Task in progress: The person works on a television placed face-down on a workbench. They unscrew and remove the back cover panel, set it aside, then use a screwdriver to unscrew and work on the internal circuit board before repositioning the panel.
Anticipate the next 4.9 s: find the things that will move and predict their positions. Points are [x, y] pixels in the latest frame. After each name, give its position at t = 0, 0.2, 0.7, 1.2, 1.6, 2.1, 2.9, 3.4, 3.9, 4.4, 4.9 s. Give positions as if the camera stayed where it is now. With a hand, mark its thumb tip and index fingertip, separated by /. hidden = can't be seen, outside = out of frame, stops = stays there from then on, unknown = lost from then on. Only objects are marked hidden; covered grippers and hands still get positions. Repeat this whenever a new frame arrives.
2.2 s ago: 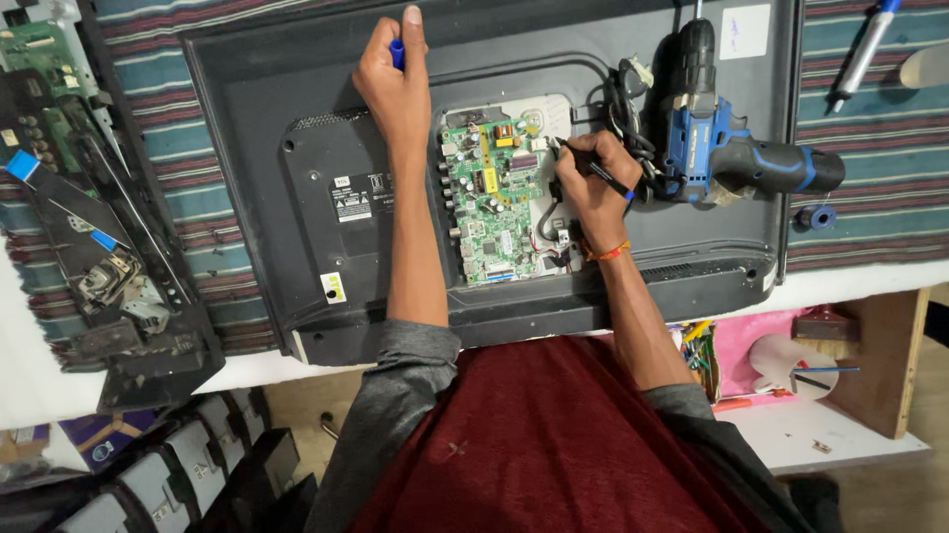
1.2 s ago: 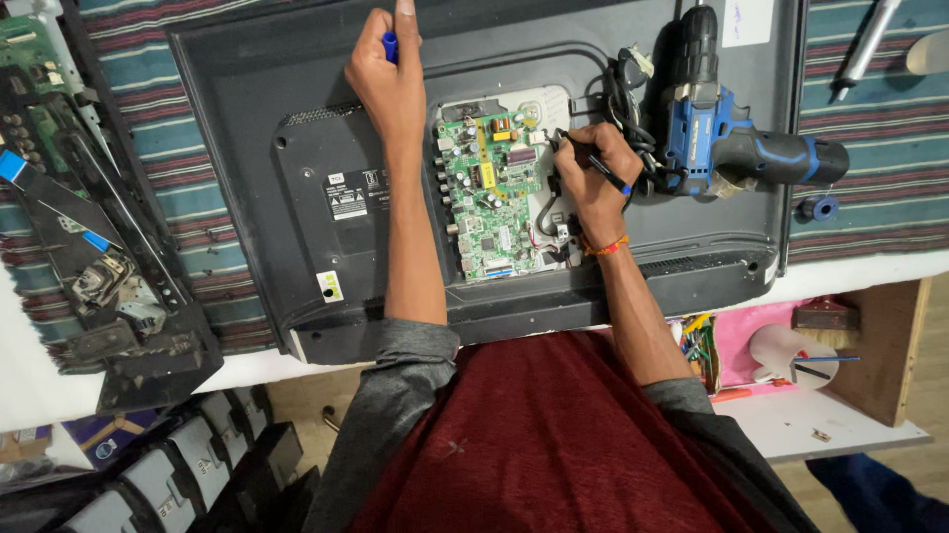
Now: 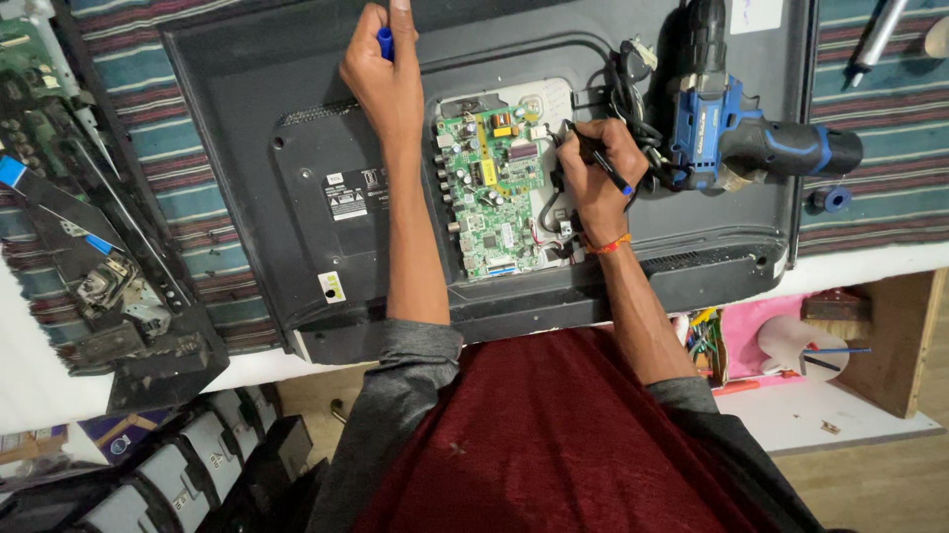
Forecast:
black marker pen with blue end: [601, 158] [599, 157] [597, 163] [595, 166] [596, 166] [596, 164] [596, 166] [600, 166] [600, 166] [617, 175] [613, 172]
blue marker cap: [385, 43] [386, 43] [387, 43] [383, 44] [383, 45] [382, 44] [382, 44] [383, 45] [383, 44] [405, 45] [453, 97]
left hand: [401, 1]/[401, 37] outside/[400, 37] outside/[400, 42] [397, 0]/[398, 45] outside/[397, 46] outside/[397, 45] [393, 1]/[398, 46] [396, 0]/[400, 46] outside/[398, 46] [436, 4]/[424, 38] [546, 158]/[551, 149]
right hand: [572, 135]/[582, 133] [573, 133]/[584, 132] [567, 144]/[577, 140] [567, 144]/[577, 139] [567, 144]/[578, 141] [569, 143]/[580, 139] [570, 143]/[581, 138] [573, 141]/[585, 138] [574, 140]/[586, 138] [588, 150]/[594, 143] [595, 147]/[606, 136]

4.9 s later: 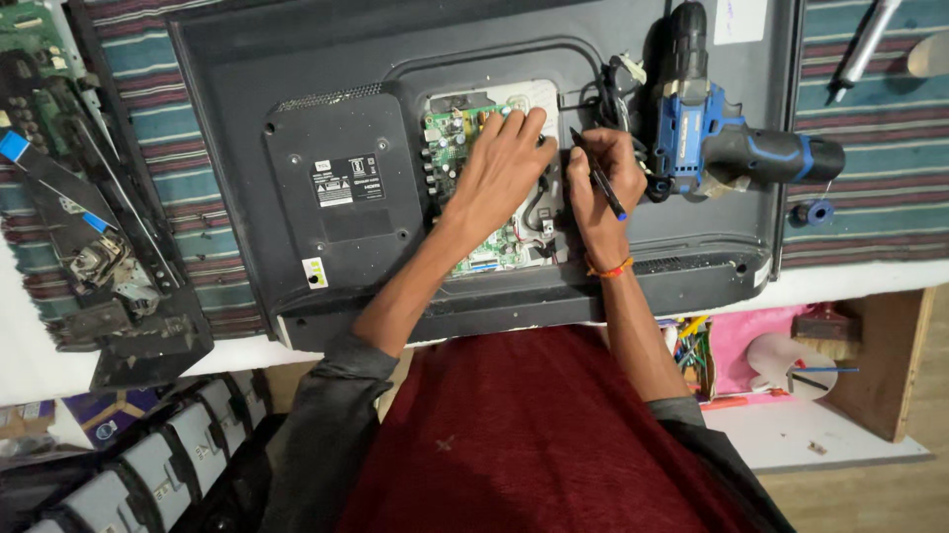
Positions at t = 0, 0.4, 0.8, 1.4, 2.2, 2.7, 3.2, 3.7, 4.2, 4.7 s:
black marker pen with blue end: [598, 175] [587, 176] [580, 177] [576, 177] [581, 179] [584, 179] [584, 178] [582, 173] [588, 185] [632, 209]
blue marker cap: [441, 94] [475, 132] [506, 167] [445, 141] [438, 140] [442, 142] [439, 142] [437, 141] [435, 141] hidden
left hand: [532, 159]/[537, 150] [516, 164]/[530, 147] [518, 160]/[523, 141] [476, 113]/[470, 101] [470, 112]/[465, 105] [472, 114]/[469, 106] [471, 112]/[466, 105] [469, 113]/[464, 106] [467, 112]/[463, 104] [493, 135]/[499, 129]
right hand: [580, 150]/[591, 139] [564, 156]/[573, 150] [556, 164]/[565, 161] [555, 163]/[564, 159] [559, 162]/[569, 161] [562, 162]/[571, 161] [562, 159]/[573, 157] [564, 158]/[574, 152] [565, 163]/[573, 158] [602, 179]/[613, 182]

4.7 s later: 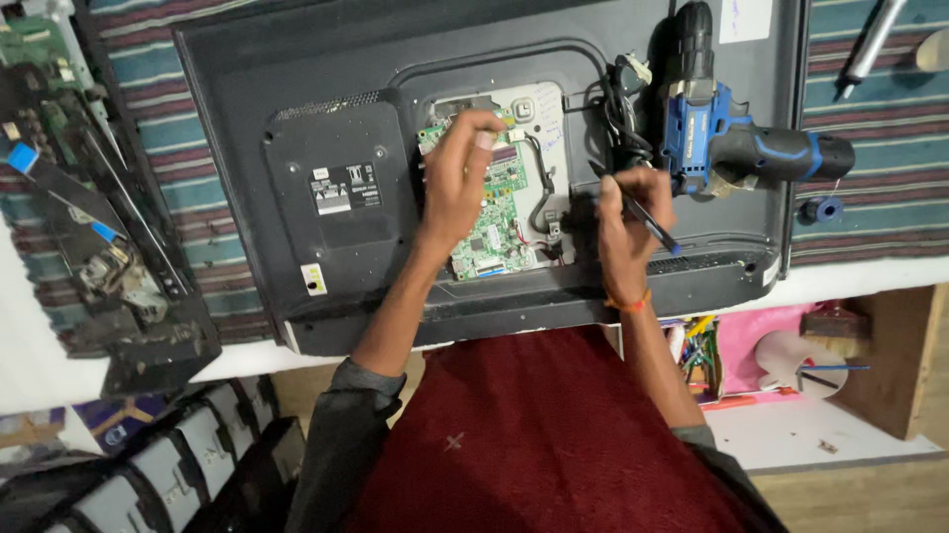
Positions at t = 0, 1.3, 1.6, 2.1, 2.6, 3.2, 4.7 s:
black marker pen with blue end: [639, 210] [657, 303] [874, 286] [915, 188] [889, 199] stops
blue marker cap: hidden [633, 301] [903, 320] outside [946, 181] [946, 181] hidden
left hand: [498, 139]/[504, 132] [639, 296]/[638, 270] [571, 271]/[566, 236] [433, 175]/[421, 157] [423, 112]/[419, 104] [419, 119]/[419, 120] [437, 103]/[426, 106]
right hand: [608, 181]/[619, 183] [653, 300]/[635, 301] [871, 264]/[852, 261] outside [576, 156]/[570, 128] [530, 133]/[537, 120] [543, 127]/[552, 121]

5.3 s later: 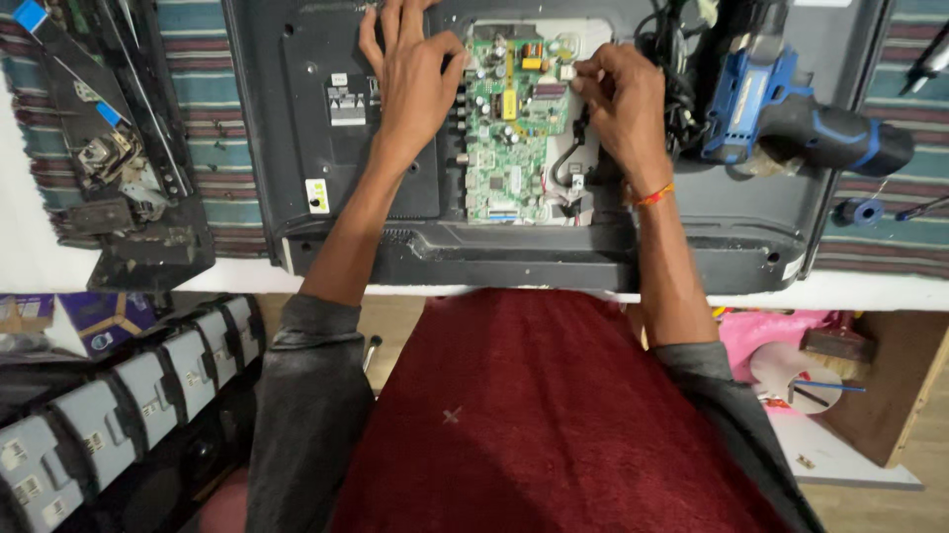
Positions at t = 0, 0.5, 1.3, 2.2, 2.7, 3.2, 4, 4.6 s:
black back cover panel with labels: [366, 114] [366, 114] [366, 114] [370, 117] [457, 107] [411, 108] [519, 128] [523, 129]
left hand: [465, 55]/[456, 56] [459, 79]/[462, 61] [397, 94]/[349, 56] [299, 105]/[299, 103] [379, 97]/[384, 97] [328, 107]/[339, 106] [455, 118]/[444, 108] [467, 126]/[448, 109]
right hand: [577, 82]/[587, 73] [586, 81]/[593, 65] [614, 72]/[613, 61] [628, 65]/[628, 61] [629, 97]/[628, 89] [542, 209]/[545, 202] [596, 179]/[603, 150] [587, 181]/[602, 152]

